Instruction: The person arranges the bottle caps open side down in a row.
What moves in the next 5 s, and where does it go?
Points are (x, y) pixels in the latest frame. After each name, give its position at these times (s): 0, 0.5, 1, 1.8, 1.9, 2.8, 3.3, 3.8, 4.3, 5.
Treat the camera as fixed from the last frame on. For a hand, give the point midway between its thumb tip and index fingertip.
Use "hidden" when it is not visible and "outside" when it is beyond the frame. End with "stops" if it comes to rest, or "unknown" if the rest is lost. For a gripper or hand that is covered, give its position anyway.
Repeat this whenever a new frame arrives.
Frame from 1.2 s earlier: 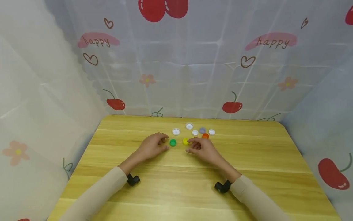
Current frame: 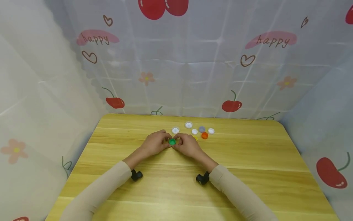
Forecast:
green bottle cap: (173, 142) (173, 141) (181, 140) (188, 143) (188, 143) (189, 147) (189, 147) (188, 148) (189, 151) (189, 152)
left hand: (173, 143) (175, 143) (181, 142) (188, 145) (188, 145) (187, 149) (187, 149) (186, 150) (187, 153) (188, 154)
right hand: (174, 143) (175, 142) (183, 142) (191, 145) (191, 146) (192, 148) (192, 148) (193, 148) (192, 152) (191, 153)

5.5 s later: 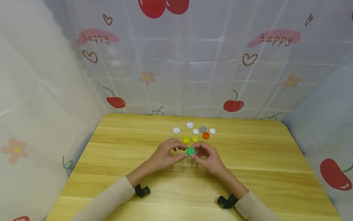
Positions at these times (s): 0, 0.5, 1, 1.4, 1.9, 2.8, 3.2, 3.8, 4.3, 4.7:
green bottle cap: (190, 151) (189, 152) (184, 157) (173, 159) (159, 157) (143, 156) stops
left hand: (189, 153) (189, 154) (184, 158) (173, 161) (161, 159) (145, 158) (149, 155) (179, 143) (185, 138) (186, 139)
right hand: (193, 153) (192, 154) (187, 158) (175, 162) (162, 159) (145, 158) (158, 155) (188, 143) (190, 138) (188, 140)

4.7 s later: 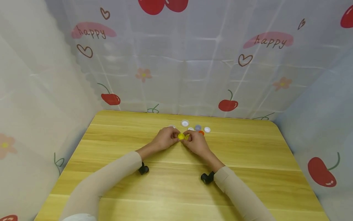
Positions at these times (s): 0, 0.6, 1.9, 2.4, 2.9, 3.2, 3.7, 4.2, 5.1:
plain yellow bottle cap: (181, 136) (181, 137) (186, 138) (187, 141) (187, 144) (186, 145) (184, 145) stops
left hand: (181, 137) (181, 138) (186, 141) (185, 143) (185, 145) (184, 146) stops
right hand: (183, 138) (183, 138) (190, 140) (191, 143) (191, 145) (190, 146) (190, 146) (189, 150) (186, 150)

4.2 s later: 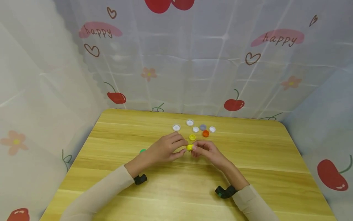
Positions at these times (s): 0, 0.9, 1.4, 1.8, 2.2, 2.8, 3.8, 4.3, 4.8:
plain yellow bottle cap: (190, 147) (188, 146) (186, 149) (172, 155) (160, 156) (154, 155) (156, 158) hidden hidden
left hand: (188, 148) (188, 148) (185, 150) (172, 156) (160, 158) (156, 157) (188, 137) (193, 138) (193, 139)
right hand: (194, 150) (191, 149) (188, 151) (174, 157) (163, 157) (157, 157) (192, 140) (196, 138) (195, 139)

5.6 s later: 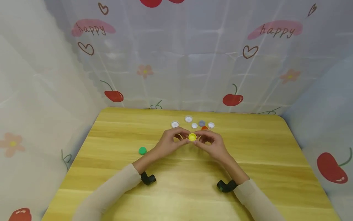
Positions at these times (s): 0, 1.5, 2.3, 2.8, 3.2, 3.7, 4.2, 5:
yellow bottle cap with printed top: (192, 137) (192, 143) (191, 143) (190, 144) (189, 144) (189, 143) (188, 145) (170, 155)
left hand: (192, 139) (190, 144) (189, 145) (188, 146) (188, 145) (188, 145) (187, 147) (170, 156)
right hand: (196, 139) (195, 145) (195, 144) (193, 146) (193, 145) (191, 146) (190, 148) (172, 157)

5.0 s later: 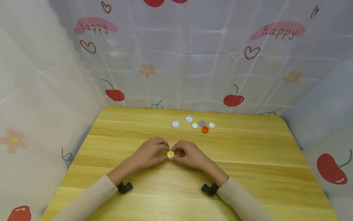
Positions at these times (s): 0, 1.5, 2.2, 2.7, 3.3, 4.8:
yellow bottle cap with printed top: (170, 154) (163, 154) (163, 154) (163, 154) (163, 154) hidden
large white bottle cap: (176, 124) (176, 124) (176, 124) (175, 126) (177, 126) (187, 147)
left hand: (171, 156) (167, 148) (174, 124) (176, 127) (177, 127) (187, 148)
right hand: (173, 157) (167, 149) (180, 127) (178, 127) (180, 127) (191, 148)

